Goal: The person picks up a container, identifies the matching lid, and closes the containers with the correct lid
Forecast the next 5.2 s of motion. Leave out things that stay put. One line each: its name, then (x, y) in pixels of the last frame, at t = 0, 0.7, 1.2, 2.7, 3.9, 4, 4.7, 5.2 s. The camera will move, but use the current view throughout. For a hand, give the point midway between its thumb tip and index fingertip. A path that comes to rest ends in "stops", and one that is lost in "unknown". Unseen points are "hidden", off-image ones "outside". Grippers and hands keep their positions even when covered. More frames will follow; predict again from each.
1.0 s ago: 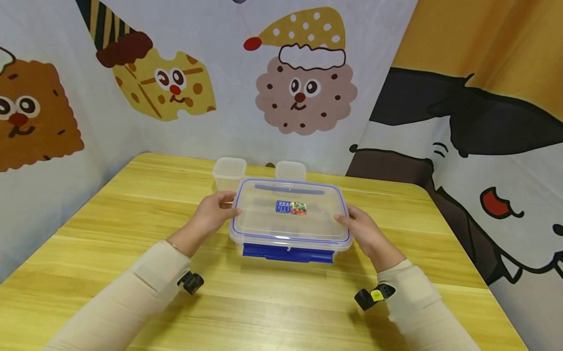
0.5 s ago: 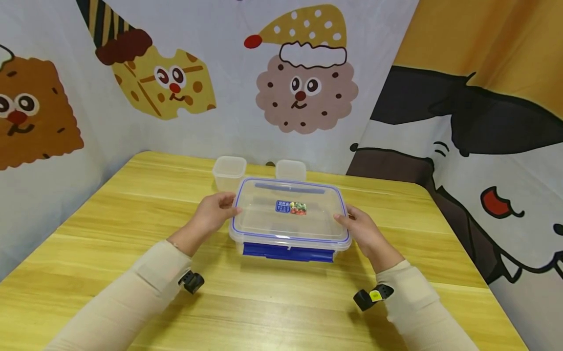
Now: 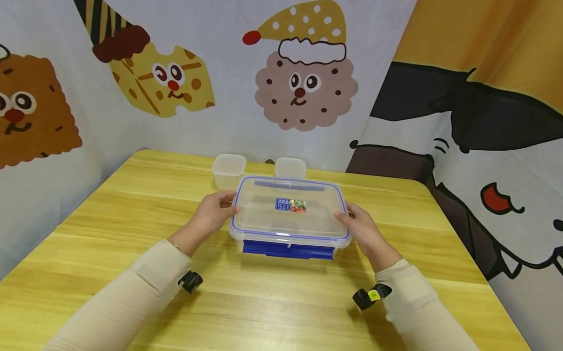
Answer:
left hand: (238, 199) (238, 200) (250, 226) (255, 243) (255, 242) (256, 243) (256, 240) (256, 238)
right hand: (341, 205) (343, 204) (349, 215) (331, 250) (331, 249) (331, 249) (330, 245) (331, 243)

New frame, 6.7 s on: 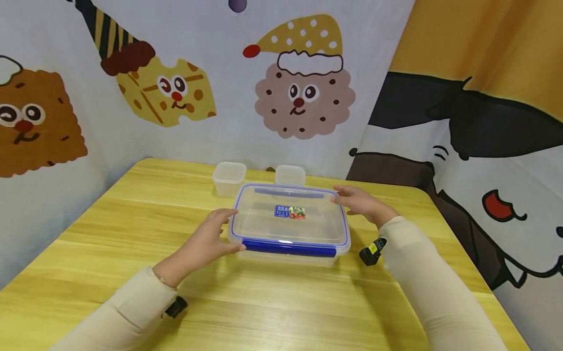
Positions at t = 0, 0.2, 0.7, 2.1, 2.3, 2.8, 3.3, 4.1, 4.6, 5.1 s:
clear lid with blue trim and label: (289, 214) (289, 214) (292, 215) (300, 224) stops
large clear container with blue latches: (289, 232) (289, 232) (291, 234) (299, 241) stops
left hand: (242, 229) (242, 229) (238, 226) (242, 209) (245, 206) (250, 199) (254, 193) (252, 216) (268, 250) (275, 257)
right hand: (334, 193) (333, 195) (337, 200) (357, 233) (359, 236) (357, 245) (352, 256) (343, 207) (332, 190) (322, 188)

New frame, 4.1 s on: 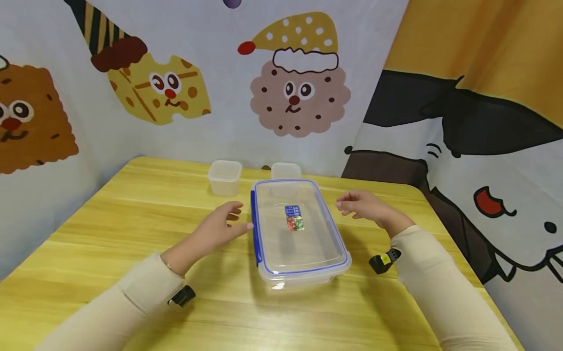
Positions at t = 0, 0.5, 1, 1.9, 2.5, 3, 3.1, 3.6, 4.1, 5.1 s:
left hand: (248, 214) (264, 249) (272, 255) (263, 253) (249, 249) (244, 247) (242, 244) (234, 235) (232, 223) (241, 200)
right hand: (339, 205) (327, 188) (318, 186) (315, 191) (334, 196) (337, 199) (337, 201) (341, 208) (346, 217) (347, 230)

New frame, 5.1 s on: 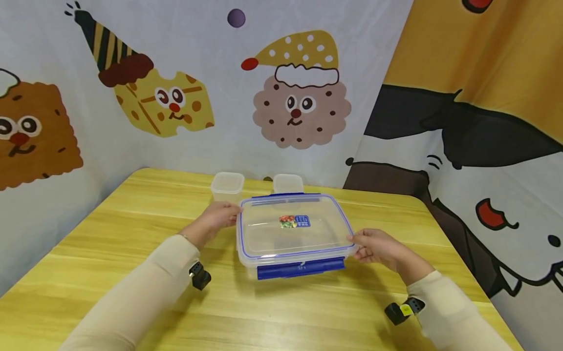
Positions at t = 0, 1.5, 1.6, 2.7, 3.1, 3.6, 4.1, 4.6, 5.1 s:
left hand: (243, 211) (245, 199) (245, 199) (241, 212) (248, 230) (258, 250) (259, 257) (258, 254) (254, 250)
right hand: (350, 241) (347, 244) (347, 244) (356, 238) (352, 243) (343, 251) (333, 257) (331, 259) (329, 258)

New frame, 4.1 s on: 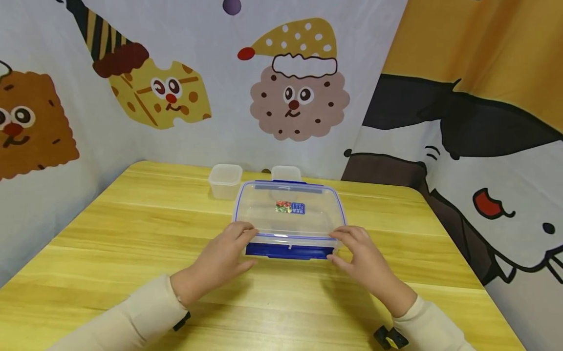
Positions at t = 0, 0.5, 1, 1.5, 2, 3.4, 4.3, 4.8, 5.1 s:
left hand: (258, 248) (256, 246) (252, 241) (253, 241) (252, 240) (253, 235) (239, 214) (232, 209) (231, 213)
right hand: (331, 248) (328, 250) (326, 249) (326, 248) (326, 247) (326, 241) (339, 227) (350, 221) (349, 225)

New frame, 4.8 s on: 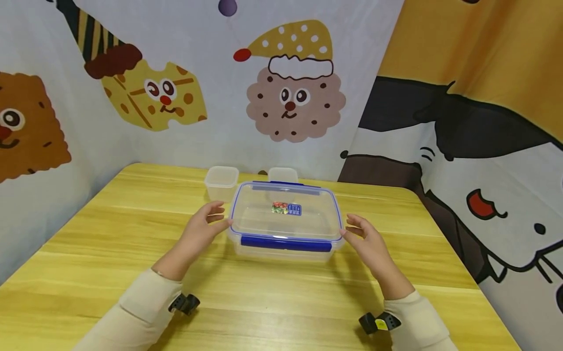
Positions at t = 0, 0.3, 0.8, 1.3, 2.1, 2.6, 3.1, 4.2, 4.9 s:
clear lid with blue trim and label: (286, 210) (286, 210) (286, 210) (286, 210) (288, 212) (297, 209) (315, 203) (343, 192) (356, 191)
large clear container with blue latches: (286, 228) (286, 228) (286, 228) (286, 228) (288, 230) (297, 227) (315, 221) (342, 210) (355, 208)
left hand: (228, 212) (228, 216) (230, 220) (232, 224) (234, 229) (241, 227) (260, 221) (293, 209) (309, 207)
right hand: (347, 222) (346, 227) (343, 232) (342, 234) (342, 234) (353, 230) (370, 226) (400, 213) (411, 210)

